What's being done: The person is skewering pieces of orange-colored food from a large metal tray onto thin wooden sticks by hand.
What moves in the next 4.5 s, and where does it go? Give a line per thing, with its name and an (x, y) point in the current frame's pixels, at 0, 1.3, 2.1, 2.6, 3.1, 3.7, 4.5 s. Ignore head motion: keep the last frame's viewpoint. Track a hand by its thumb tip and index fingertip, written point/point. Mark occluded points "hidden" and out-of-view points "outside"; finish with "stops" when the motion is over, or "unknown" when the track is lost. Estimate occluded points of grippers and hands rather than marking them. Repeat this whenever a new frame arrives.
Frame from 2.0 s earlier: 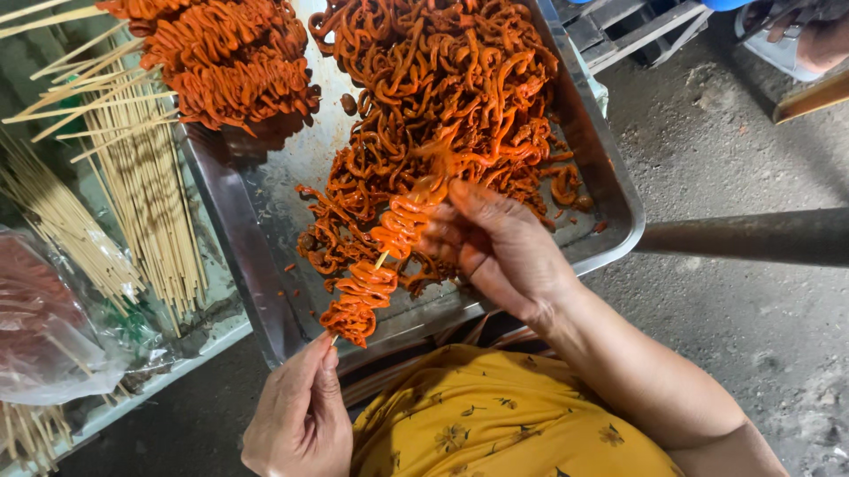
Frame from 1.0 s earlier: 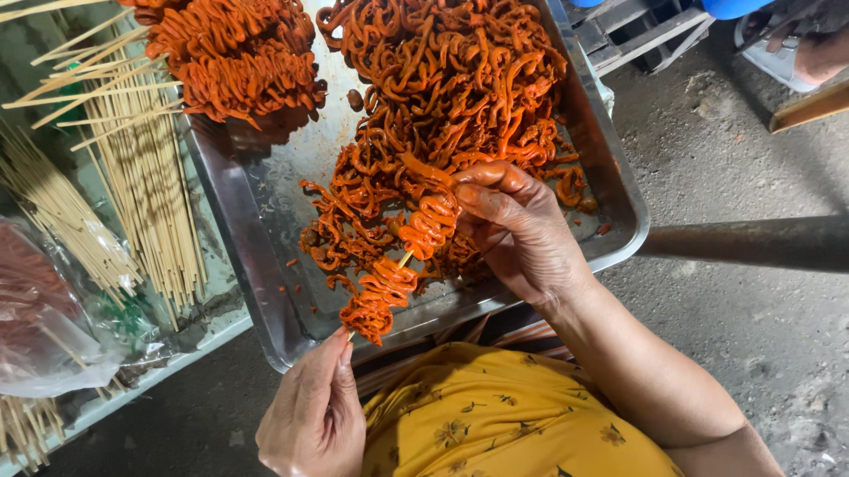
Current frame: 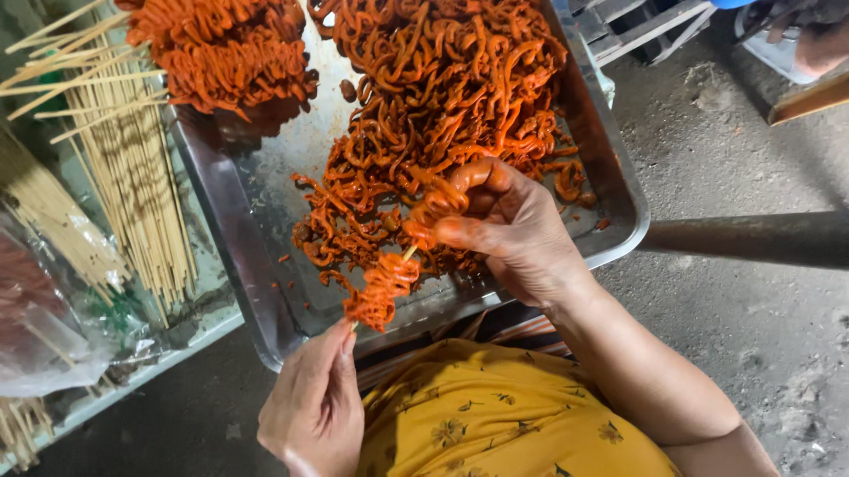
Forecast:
wooden skewer loaded with orange food: (407, 256) (397, 271) (415, 282) (400, 272) (397, 270) stops
left hand: (347, 334)/(335, 324) (341, 341)/(330, 326) (343, 354)/(335, 339) (334, 349)/(325, 332) (335, 348)/(327, 334) (335, 355)/(326, 334) (342, 348)/(332, 333)
right hand: (452, 224)/(457, 190) (465, 218)/(448, 212) (482, 191)/(445, 194) (478, 199)/(461, 182) (474, 203)/(466, 181) (461, 211)/(454, 190) (458, 216)/(454, 197)

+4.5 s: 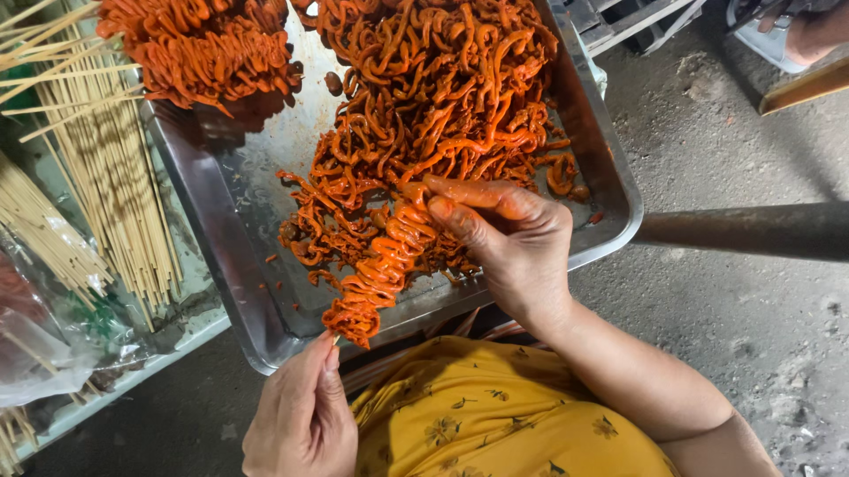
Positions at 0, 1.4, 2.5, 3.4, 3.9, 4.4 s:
wooden skewer loaded with orange food: (382, 266) (384, 258) (392, 265) (389, 261) (398, 252) (402, 250)
left hand: (331, 350)/(320, 335) (336, 336)/(323, 326) (336, 341)/(324, 327) (344, 337)/(330, 322) (347, 330)/(337, 322) (352, 331)/(340, 321)
right hand: (446, 214)/(442, 194) (460, 189)/(439, 205) (458, 205)/(453, 185) (430, 222)/(429, 194) (404, 272)/(388, 206) (398, 273)/(387, 228)

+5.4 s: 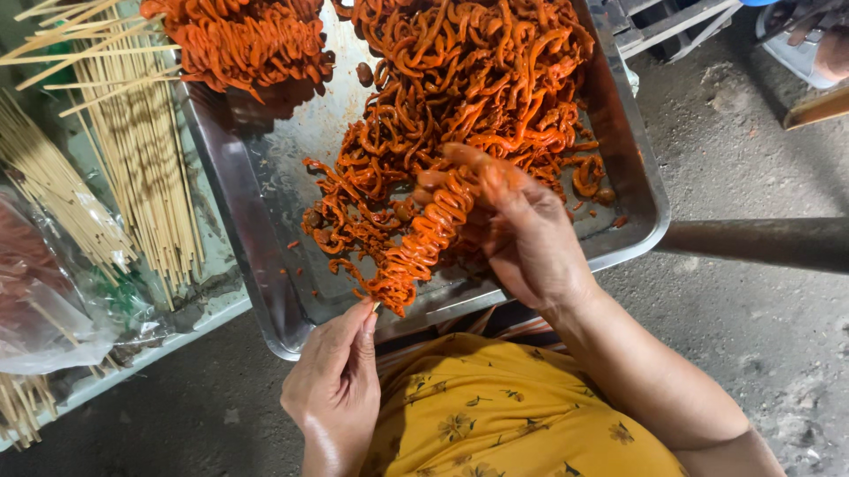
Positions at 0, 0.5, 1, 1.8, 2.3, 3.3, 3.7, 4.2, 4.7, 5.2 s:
wooden skewer loaded with orange food: (424, 241) (424, 248) (423, 251) (426, 241) (439, 237) (448, 212) (266, 119) (254, 41) stops
left hand: (372, 315)/(361, 301) (375, 317)/(366, 302) (376, 317)/(368, 305) (375, 315)/(367, 300) (384, 309)/(374, 300) (371, 305)/(366, 293) (172, 205)/(183, 199) (95, 81)/(93, 81) (380, 243)/(372, 229) (435, 277)/(432, 258)
right hand: (482, 185)/(451, 161) (479, 188)/(455, 179) (458, 212)/(443, 184) (440, 240)/(428, 210) (426, 269)/(410, 223) (414, 280)/(401, 221) (496, 266)/(489, 231) (513, 262)/(509, 235) (518, 244)/(523, 225) (520, 243)/(522, 220)

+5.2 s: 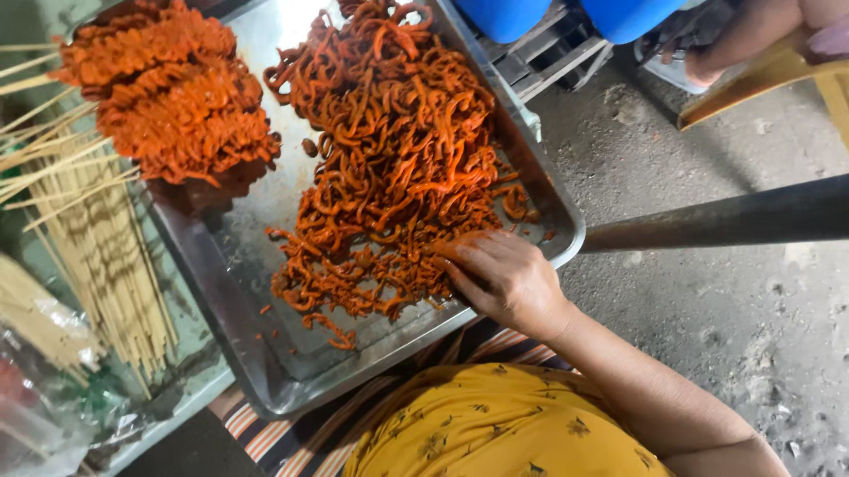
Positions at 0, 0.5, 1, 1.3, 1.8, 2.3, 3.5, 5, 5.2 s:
left hand: (383, 317)/(375, 299) (393, 322)/(385, 299) (398, 326)/(390, 298) (405, 331)/(398, 300) (414, 325)/(409, 296) (428, 322)/(423, 295) (146, 297)/(128, 305) (28, 442)/outside (10, 414)/outside
right hand: (449, 270)/(445, 250) (440, 253)/(437, 234) (447, 235)/(440, 215) (447, 238)/(443, 222) (456, 225)/(456, 213) (442, 220)/(439, 204) (455, 142)/(443, 125) (297, 230)/(285, 216) (348, 153)/(321, 120)

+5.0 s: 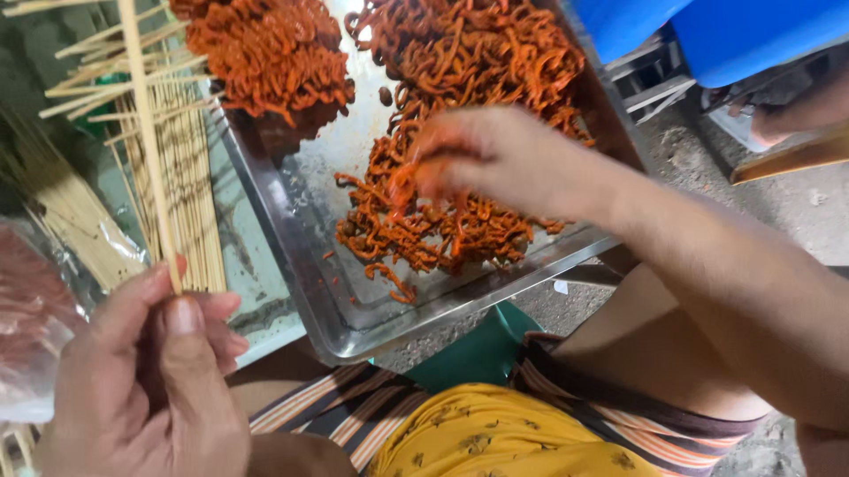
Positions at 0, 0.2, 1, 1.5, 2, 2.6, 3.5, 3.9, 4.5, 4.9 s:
thin wooden skewer stick: (150, 146) (178, 142) (356, 165) (385, 202) (399, 210) (390, 222) (398, 222) (338, 210) (403, 224) (409, 219)
strip of orange food: hidden hidden (449, 201) (478, 143) (481, 156) (490, 146) (473, 160) (431, 153) (510, 136) (497, 145)
left hand: (181, 310)/(157, 271) (177, 278)/(166, 255) (319, 232)/(310, 223) (345, 254)/(338, 230) (365, 249)/(361, 224) (358, 262)/(355, 235) (374, 257)/(375, 226) (312, 251)/(297, 227) (376, 252)/(367, 222) (380, 255)/(378, 225)
right hand: (428, 173)/(412, 161) (477, 114)/(460, 78) (466, 216)/(468, 206) (528, 133)/(524, 102) (496, 150)/(480, 118) (510, 133)/(488, 123) (485, 155)/(465, 140) (464, 196)/(458, 178) (563, 118)/(560, 88) (534, 136)/(524, 104)

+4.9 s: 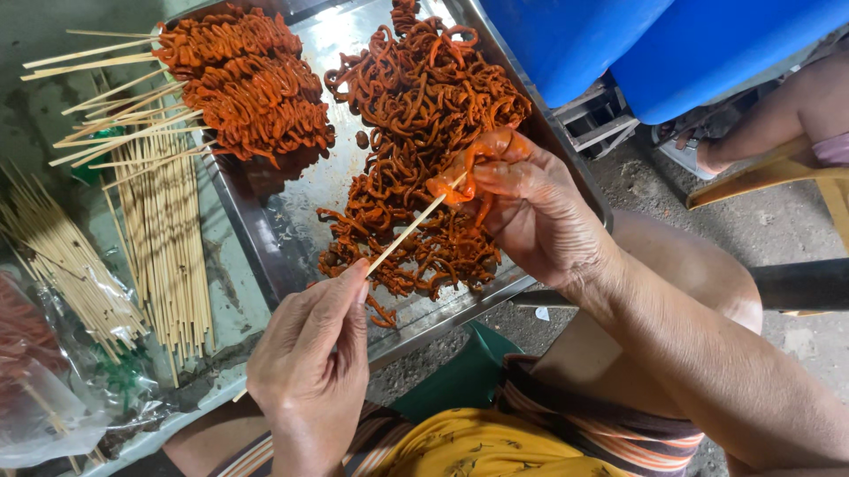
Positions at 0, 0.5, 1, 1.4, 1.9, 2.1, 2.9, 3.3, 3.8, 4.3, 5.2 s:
thin wooden skewer stick: (385, 253) (381, 259) (377, 271) (374, 276) (381, 284) (375, 281) (382, 287) (392, 290) (390, 293) (406, 295) (400, 287)
strip of orange food: (463, 183) (463, 187) (452, 206) (446, 224) (447, 235) (443, 232) (443, 238) (442, 239) (431, 247) (445, 243) (439, 240)
left hand: (358, 288)/(355, 260) (358, 292)/(350, 263) (351, 308)/(346, 281) (350, 300)/(351, 281) (358, 314)/(360, 289) (353, 307)/(351, 287) (357, 314)/(357, 291) (371, 323)/(368, 299) (373, 316)/(367, 298) (387, 319)/(384, 300) (377, 316)/(375, 299)
right hand: (494, 175)/(485, 146) (495, 177)/(483, 147) (472, 199)/(467, 172) (477, 214)/(455, 204) (478, 217)/(461, 212) (480, 221)/(459, 218) (473, 228)/(457, 215) (466, 235)/(452, 220) (481, 225)/(458, 234) (477, 210)/(460, 205) (481, 213)/(453, 195)

